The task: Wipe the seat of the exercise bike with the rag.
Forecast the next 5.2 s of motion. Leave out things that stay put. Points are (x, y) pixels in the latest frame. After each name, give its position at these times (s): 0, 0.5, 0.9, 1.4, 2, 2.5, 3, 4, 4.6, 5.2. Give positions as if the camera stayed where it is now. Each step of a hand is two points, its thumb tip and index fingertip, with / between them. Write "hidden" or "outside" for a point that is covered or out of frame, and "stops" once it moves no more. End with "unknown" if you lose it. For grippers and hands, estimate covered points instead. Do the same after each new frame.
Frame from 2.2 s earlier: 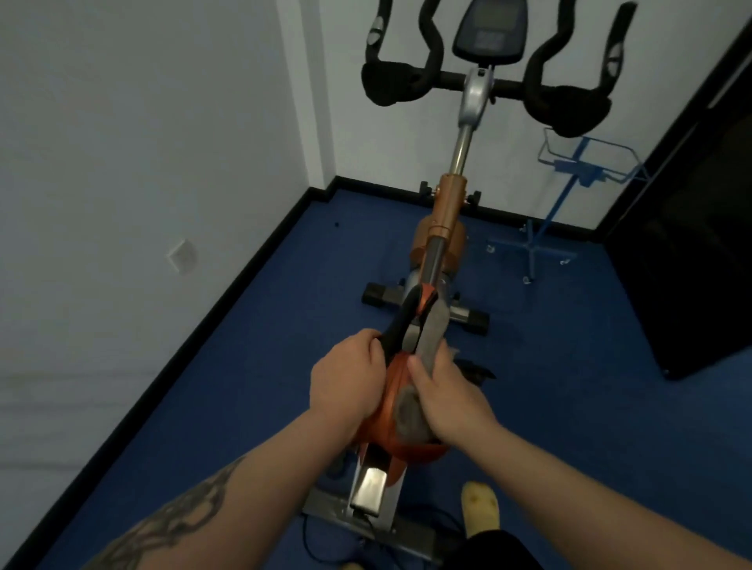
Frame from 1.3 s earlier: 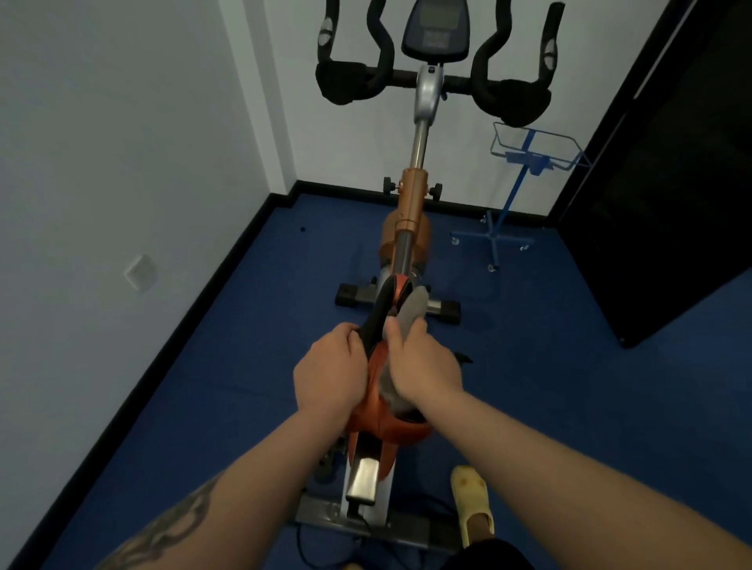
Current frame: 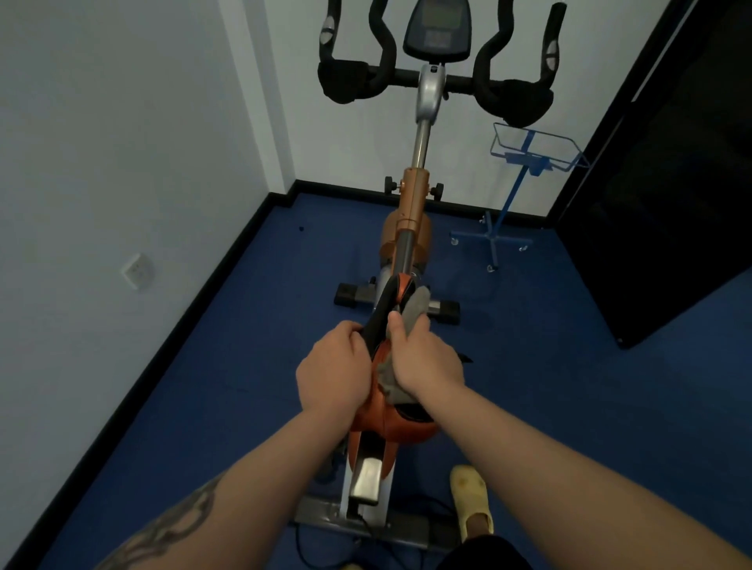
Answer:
gray rag: (404, 347) (406, 359) (401, 379) (394, 374) (408, 361) (398, 375) (382, 357) (390, 375) (394, 356) (388, 356)
left hand: (350, 328)/(359, 324) (348, 330)/(360, 324) (347, 329)/(359, 324) (347, 331)/(359, 325) (347, 330)/(360, 322) (345, 334)/(362, 326) (322, 338)/(343, 337) (332, 333)/(348, 343) (348, 337)/(357, 331) (334, 336)/(351, 336)
right hand: (396, 311)/(423, 310) (399, 331)/(418, 321) (407, 329)/(407, 305) (391, 331)/(423, 317) (414, 311)/(411, 320) (405, 324)/(424, 312) (378, 313)/(422, 290) (397, 355)/(422, 321) (412, 339)/(423, 344) (398, 340)/(419, 310)

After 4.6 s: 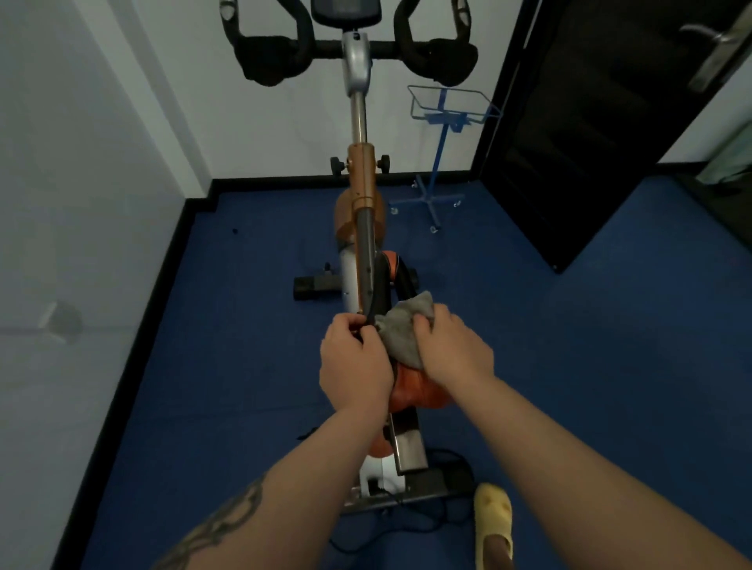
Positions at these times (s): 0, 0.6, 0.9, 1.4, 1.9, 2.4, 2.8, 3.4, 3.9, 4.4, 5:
gray rag: (405, 331) (400, 332) (384, 306) (370, 275) (388, 297) (405, 302) (415, 301) (419, 308) (404, 295) (376, 290) (406, 322)
left hand: (361, 325)/(367, 318) (347, 328)/(363, 323) (341, 338)/(353, 332) (338, 337)/(352, 336) (334, 343)/(355, 340) (334, 342)/(354, 339) (340, 339)/(352, 336) stops
right hand: (421, 311)/(428, 313) (407, 315)/(414, 282) (379, 286)/(401, 259) (368, 254)/(381, 241) (370, 296)/(359, 316) (395, 329)/(357, 327) (432, 338)/(399, 307) (411, 310)/(404, 270) (403, 315)/(367, 304) (357, 273)/(354, 277) (393, 307)/(403, 264)

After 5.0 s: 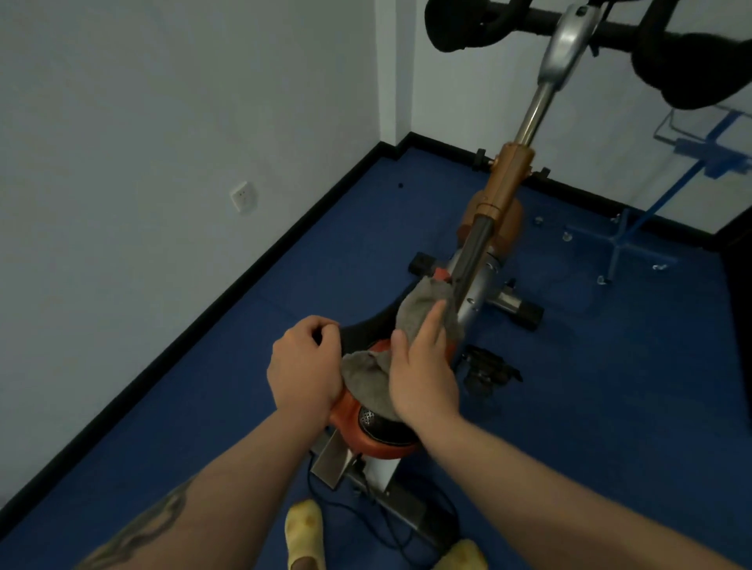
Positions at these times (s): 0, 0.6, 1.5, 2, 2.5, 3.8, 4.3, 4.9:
gray rag: (402, 349) (377, 421) (379, 378) (382, 381) (382, 382) (408, 319) (415, 344) (414, 315)
right hand: (395, 326)/(442, 292) (399, 371)/(436, 348) (378, 352)/(401, 320) (388, 322)/(402, 327) (389, 340)/(397, 332) (421, 269)/(452, 266) (365, 310)/(369, 318) (367, 292)/(380, 307)

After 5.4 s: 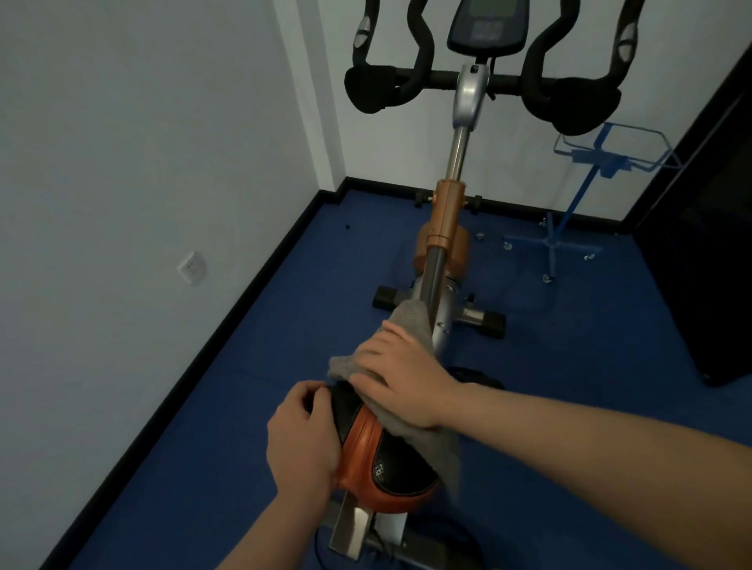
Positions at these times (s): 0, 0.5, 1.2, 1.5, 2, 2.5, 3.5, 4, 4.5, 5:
gray rag: (405, 382) (394, 345) (405, 363) (407, 421) (413, 444) (406, 453) (376, 421) (370, 395) (362, 408) (359, 399)
left hand: (319, 385)/(333, 386) (319, 388)/(334, 383) (317, 390)/(332, 383) (329, 391)/(344, 375) (339, 376)/(352, 374) (339, 381)/(357, 372) (294, 402)/(322, 389) (280, 424)/(311, 400) (289, 418)/(310, 391) (288, 425)/(307, 400)
right hand: (352, 373)/(354, 375) (378, 338)/(380, 311) (396, 326)/(433, 308) (399, 345)/(436, 333) (418, 350)/(415, 366) (417, 361)/(418, 378) (354, 460)/(342, 402) (317, 367)/(322, 340) (317, 394)/(320, 400) (308, 421)/(308, 383)

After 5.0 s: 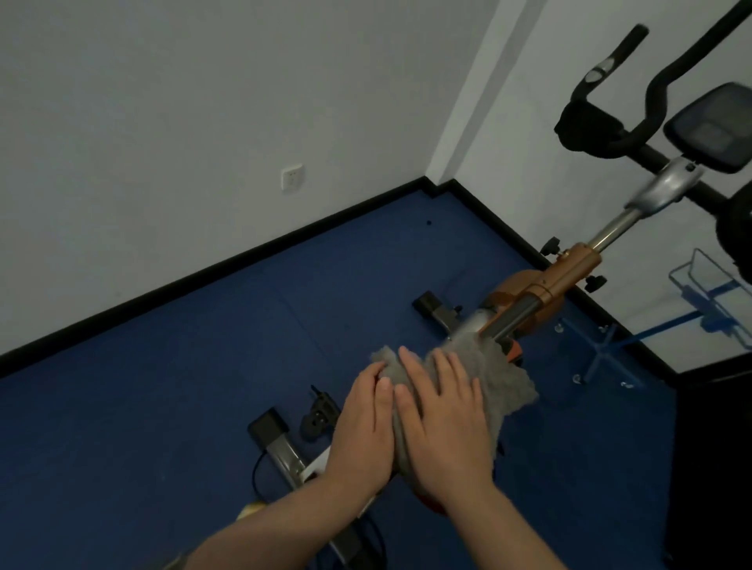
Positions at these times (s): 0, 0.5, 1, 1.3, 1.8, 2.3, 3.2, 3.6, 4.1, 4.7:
gray rag: (452, 394) (430, 392) (483, 382) (475, 372) (482, 385) (466, 431) (459, 432) (459, 431) (458, 438) (460, 421)
left hand: (385, 377)/(395, 363) (396, 382)/(391, 346) (462, 353)/(446, 369) (455, 348)/(429, 382) (449, 350)/(436, 381) (449, 356)/(443, 364) (444, 357)/(443, 370) (440, 354)/(441, 372) stops
right hand: (405, 385)/(404, 349) (394, 364)/(389, 371) (466, 350)/(453, 351) (481, 351)/(515, 338) (487, 379)/(506, 381) (482, 389)/(520, 393) (481, 392)/(505, 396) (490, 395)/(496, 399) (476, 413)/(509, 392) (494, 360)/(517, 372)

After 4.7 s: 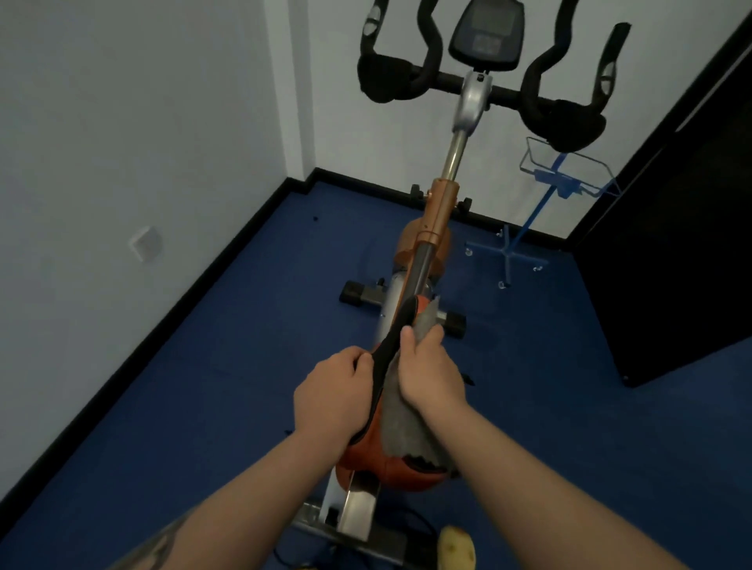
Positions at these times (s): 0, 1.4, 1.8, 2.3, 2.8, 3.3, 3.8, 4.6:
gray rag: (411, 394) (394, 393) (384, 395) (375, 403) (400, 344) (400, 347) (402, 361) (404, 369)
left hand: (359, 346)/(367, 361) (307, 423)/(327, 394) (285, 436)/(308, 434) (276, 417)/(301, 426) (335, 350)/(351, 361) (350, 330)/(362, 351) (361, 335)/(365, 373) (366, 349)/(375, 367)
right hand: (410, 325)/(437, 322) (341, 441)/(319, 390) (322, 446)/(306, 424) (304, 431)/(308, 424) (381, 327)/(375, 318) (405, 326)/(440, 297) (416, 347)/(437, 328) (411, 347)/(430, 339)

